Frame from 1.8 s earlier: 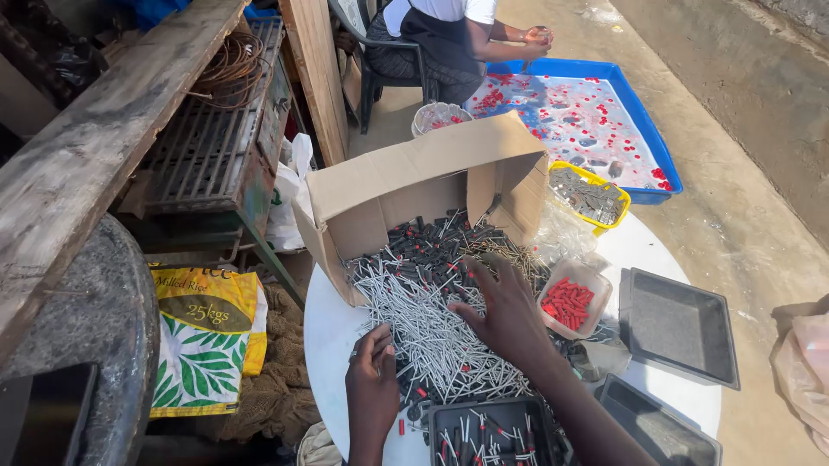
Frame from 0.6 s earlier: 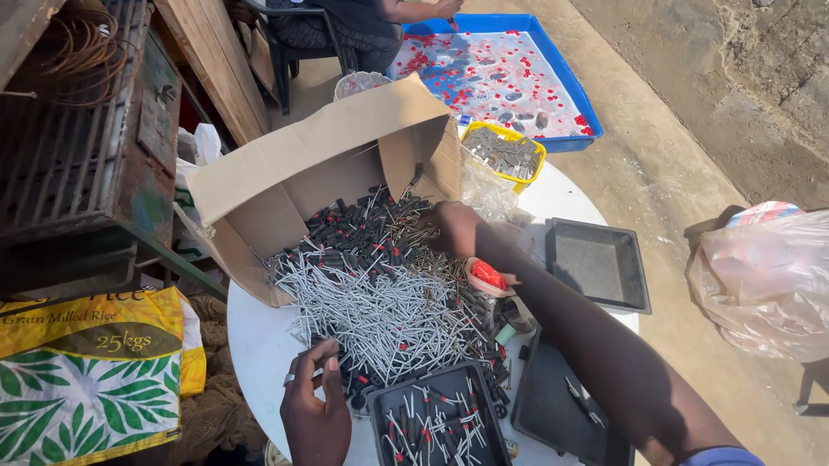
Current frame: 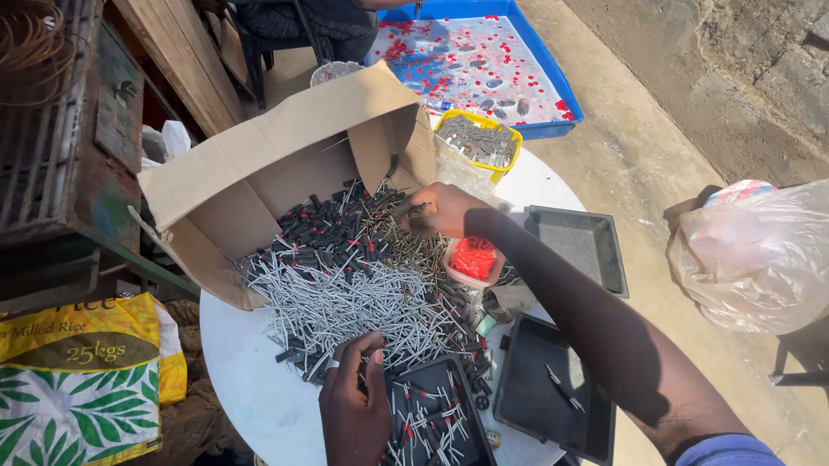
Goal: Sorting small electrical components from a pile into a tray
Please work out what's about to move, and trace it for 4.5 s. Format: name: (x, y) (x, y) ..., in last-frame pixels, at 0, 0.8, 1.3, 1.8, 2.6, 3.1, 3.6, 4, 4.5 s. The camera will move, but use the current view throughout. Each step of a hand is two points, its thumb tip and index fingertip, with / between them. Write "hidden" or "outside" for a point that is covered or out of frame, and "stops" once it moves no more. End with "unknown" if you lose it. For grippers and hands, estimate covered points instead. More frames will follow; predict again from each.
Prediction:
black sleeve with white wires: hidden hidden hidden hidden hidden hidden (314, 362) (349, 360) (354, 378)
left hand: (374, 355)/(380, 339) (367, 376)/(372, 354) (413, 372)/(430, 350) (436, 395)/(450, 361) (305, 398)/(322, 384) (310, 347)/(314, 341) (308, 363)/(310, 347) (343, 365)/(338, 355) (341, 377)/(344, 363)
right hand: (404, 226)/(393, 221) (545, 356)/(548, 357) (490, 314)/(490, 325) (506, 393)/(508, 377) (489, 340)/(492, 336) (360, 332)/(367, 309) (394, 301)/(391, 302) (395, 376)/(387, 372) (393, 385)/(388, 377)

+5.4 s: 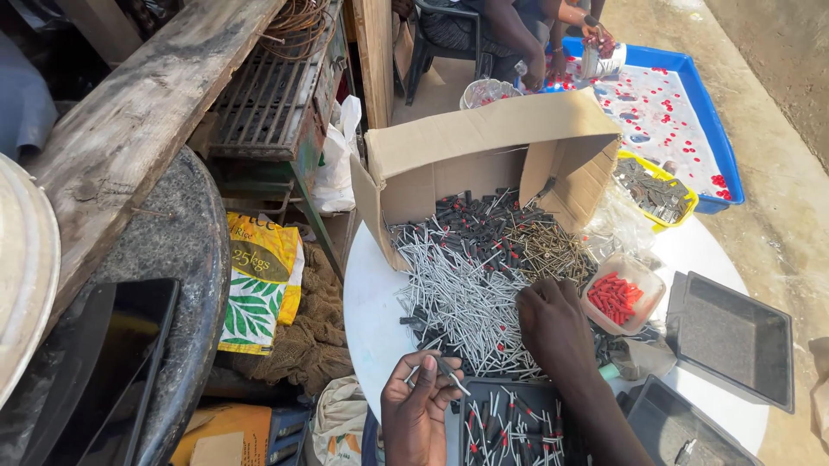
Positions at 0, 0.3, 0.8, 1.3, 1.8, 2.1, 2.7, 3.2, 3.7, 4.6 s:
black sleeve with white wires: (443, 366) (458, 363) (485, 374) (476, 391) (459, 383) (453, 372) (455, 358) (471, 369) (476, 376) (490, 389)
left hand: (432, 359)/(436, 356) (446, 354)/(451, 353) (469, 366)/(470, 364) (471, 381)/(469, 367) (445, 371)/(449, 367) (441, 365)/(441, 364) (443, 354)/(443, 355) (457, 364)/(457, 364) (461, 368)/(461, 370) (477, 379)/(478, 381)
right hand: (521, 302)/(522, 304) (528, 335)/(530, 334) (508, 393)/(494, 380) (486, 415)/(492, 398) (481, 316)/(486, 312) (523, 340)/(532, 344) (547, 415)/(552, 423) (550, 401)/(544, 415) (535, 393)/(520, 378) (510, 394)/(510, 389)

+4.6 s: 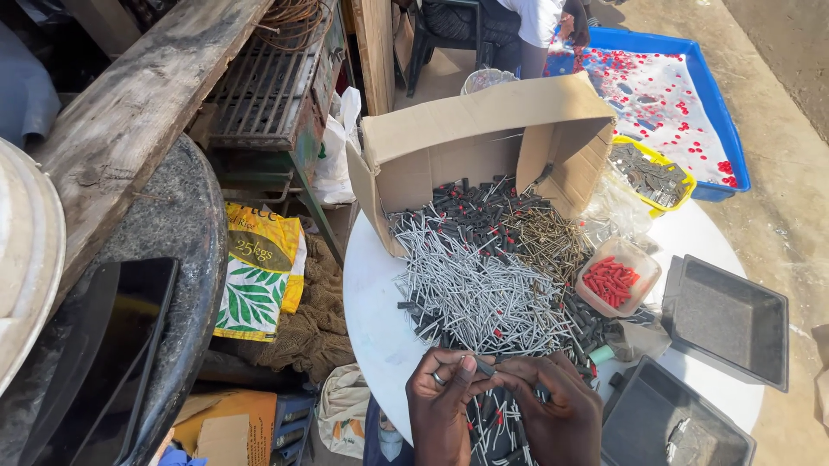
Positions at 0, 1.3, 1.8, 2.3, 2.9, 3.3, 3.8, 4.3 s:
black sleeve with white wires: (483, 368) (471, 365) (473, 375) (455, 372) (471, 366) (472, 368) (475, 372) (486, 379)
left hand: (470, 358)/(472, 360) (459, 351)/(458, 352) (462, 362)/(461, 365) (444, 360)/(444, 364) (456, 355)/(455, 359) (458, 361)/(456, 364) (460, 362)/(458, 370) (475, 368)/(471, 375)
right hand: (502, 371)/(502, 366) (499, 396)/(498, 383) (500, 395)/(494, 384) (501, 326)/(499, 319) (538, 390)/(539, 401) (535, 398)/(536, 410) (520, 398)/(520, 412) (516, 401)/(514, 423)

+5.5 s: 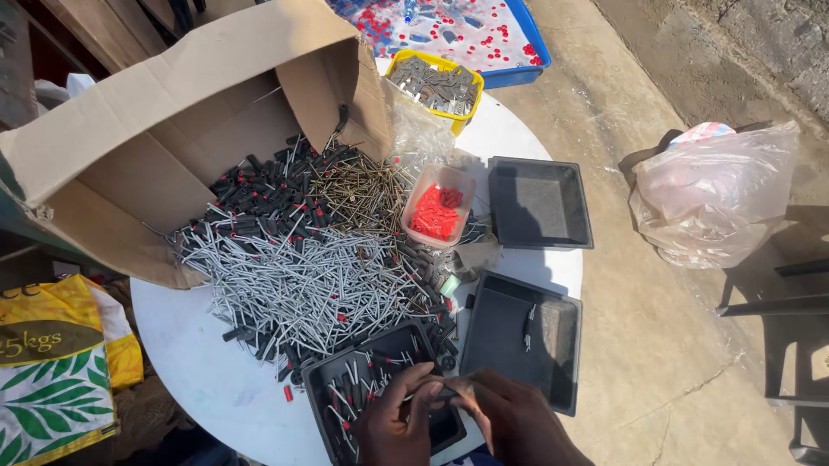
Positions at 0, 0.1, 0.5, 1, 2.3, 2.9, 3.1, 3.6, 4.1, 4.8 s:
black sleeve with white wires: (447, 391) (485, 358) (505, 347) stops
black sleeve with white wires: hidden hidden hidden hidden (285, 328) (331, 356) (339, 356) (351, 372) (328, 364) (347, 375)
left hand: (431, 381)/(430, 363) (434, 378)/(420, 346) (307, 386)/(315, 367) (247, 404)/(266, 383) (293, 338)/(287, 319) (318, 354)/(352, 338) (323, 352)/(353, 340) (332, 357)/(358, 358) (301, 352)/(336, 345) (325, 369)/(351, 361)
right hand: (460, 406)/(445, 387) (500, 369)/(492, 356) (512, 310)/(503, 297) (425, 290)/(442, 301) (406, 362)/(407, 359) (386, 343)/(382, 336) (380, 368)/(377, 360) (364, 378)/(362, 372) (386, 401)/(390, 398) (381, 393)/(375, 385)

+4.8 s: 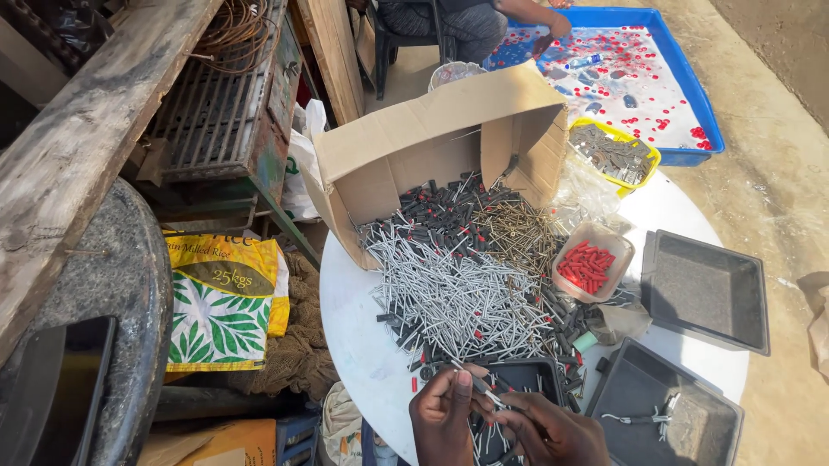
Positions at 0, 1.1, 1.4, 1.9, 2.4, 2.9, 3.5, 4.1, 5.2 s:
black sleeve with white wires: (478, 384) (437, 376) (448, 368) (449, 376) (442, 379) (451, 386) (456, 395) (421, 389) (452, 381)
left hand: (465, 370)/(484, 373) (420, 361)/(444, 361) (430, 355)/(455, 353) (435, 362)/(459, 360) (431, 367)/(453, 367) (434, 376)/(457, 374) (444, 384)/(465, 383) (408, 375)/(432, 377) (438, 364)/(462, 366)
right hand: (504, 413)/(499, 404) (510, 331)/(510, 333) (522, 380)/(521, 386) (493, 401)/(488, 406) (478, 407)/(475, 408) (487, 406)/(483, 415) (473, 409)/(472, 416) (443, 300)/(457, 307) (476, 398)/(475, 399)

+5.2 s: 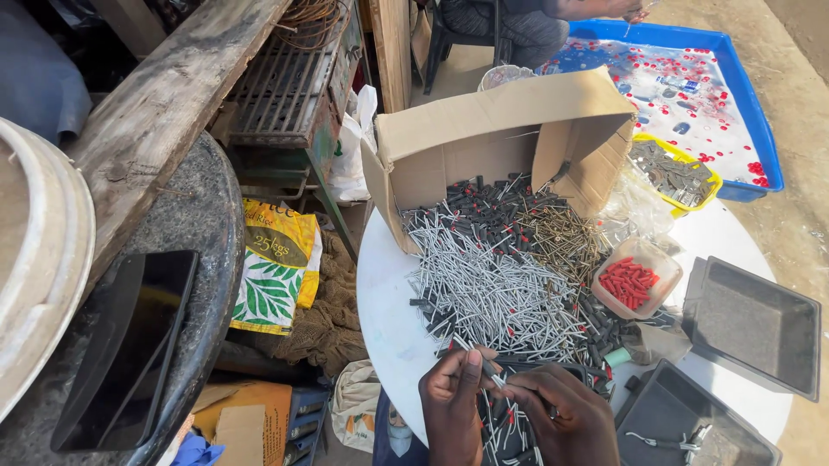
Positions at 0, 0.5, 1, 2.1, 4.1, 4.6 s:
black sleeve with white wires: (487, 368) (488, 373) (494, 374) (501, 376) (647, 408) (647, 408)
left hand: (475, 350)/(497, 356) (474, 359)/(493, 376) (480, 360)/(498, 367) (492, 359)/(510, 372) (479, 349)/(491, 339) (468, 332)/(477, 321)
right hand: (509, 388)/(508, 389) (511, 387)/(510, 395) (497, 398)/(509, 388) (521, 400)/(517, 401) unknown

